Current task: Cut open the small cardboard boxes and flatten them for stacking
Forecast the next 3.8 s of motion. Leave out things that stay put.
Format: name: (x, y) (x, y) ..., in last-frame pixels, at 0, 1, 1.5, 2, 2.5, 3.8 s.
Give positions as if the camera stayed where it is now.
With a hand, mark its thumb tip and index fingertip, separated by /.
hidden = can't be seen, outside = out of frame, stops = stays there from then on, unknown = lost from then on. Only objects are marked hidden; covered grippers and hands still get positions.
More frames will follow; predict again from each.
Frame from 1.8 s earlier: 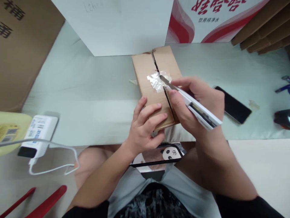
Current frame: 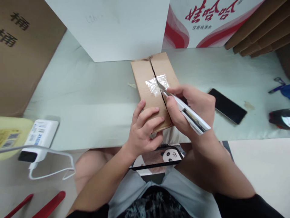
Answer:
small cardboard box with torn patch: (155, 91) (154, 91) (154, 89) (126, 71) hidden (119, 72)
white utility knife: (184, 109) (183, 112) (206, 118) (173, 100) (168, 99) (168, 98)
left hand: (158, 130)/(165, 121) (159, 130)/(164, 120) (155, 128)/(157, 116) (114, 106)/(94, 88) unknown
right hand: (169, 97)/(164, 95) (168, 101)/(163, 98) (183, 100)/(179, 100) (172, 103)/(168, 91) (156, 108)/(152, 98) (150, 109)/(150, 86)

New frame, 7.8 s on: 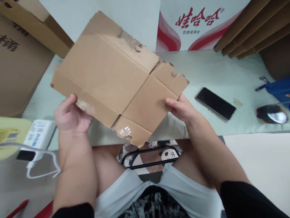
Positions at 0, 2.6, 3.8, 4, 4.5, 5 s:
small cardboard box with torn patch: (119, 82) (224, 53) stops
small cardboard box with clear tape: (41, 29) (41, 29) (39, 32) (46, 33) (27, 47) (58, 145)
left hand: (75, 94)/(76, 82) (106, 86)/(115, 88) (35, 96)/(52, 92) (34, 95)/(50, 92) (20, 100)/(27, 100) outside
right hand: (164, 101)/(159, 99) (233, 62)/(245, 48) (40, 38)/(35, 33) (45, 40)/(42, 36) (67, 69)/(55, 64) (114, 172)/(113, 179)

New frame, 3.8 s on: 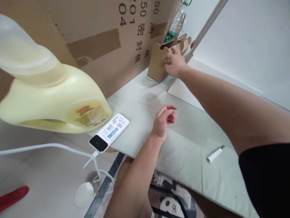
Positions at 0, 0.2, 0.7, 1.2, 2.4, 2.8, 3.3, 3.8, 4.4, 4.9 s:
small cardboard box with clear tape: (164, 62) (164, 63) (162, 70) (189, 163) (256, 151) (243, 153) (236, 149) (217, 141) (245, 132) (245, 137)
left hand: (174, 110)/(175, 110) (172, 108)/(174, 108) (157, 104)/(156, 105) (181, 109)/(176, 105) unknown
right hand: (166, 67)/(163, 62) (164, 67)/(161, 63) (176, 94)/(168, 86) outside (283, 170)/(264, 162) (263, 169)/(241, 156) (263, 168)/(242, 151) (249, 153)/(223, 144) (275, 178)/(254, 143) (251, 164)/(236, 149)

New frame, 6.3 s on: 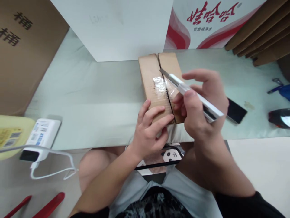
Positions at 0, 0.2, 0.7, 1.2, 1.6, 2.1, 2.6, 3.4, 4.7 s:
small cardboard box with clear tape: (161, 87) (161, 87) (161, 88) (161, 88) (161, 88) (163, 87) (143, 71) (135, 82) (143, 94)
white utility knife: (191, 94) (194, 96) (193, 100) (195, 105) (187, 102) (202, 99) (221, 95) (176, 103) hidden
left hand: (164, 127)/(174, 119) (164, 126)/(173, 119) (163, 126)/(172, 119) (163, 125)/(172, 119) (162, 125)/(171, 118) (161, 125)/(169, 116) (135, 110)/(130, 94) (131, 106)/(130, 103) (101, 96)/(111, 97)
right hand: (187, 88)/(179, 81) (187, 87)/(176, 85) (183, 93)/(173, 91) (185, 98)/(174, 97) (179, 97)/(169, 97) unknown

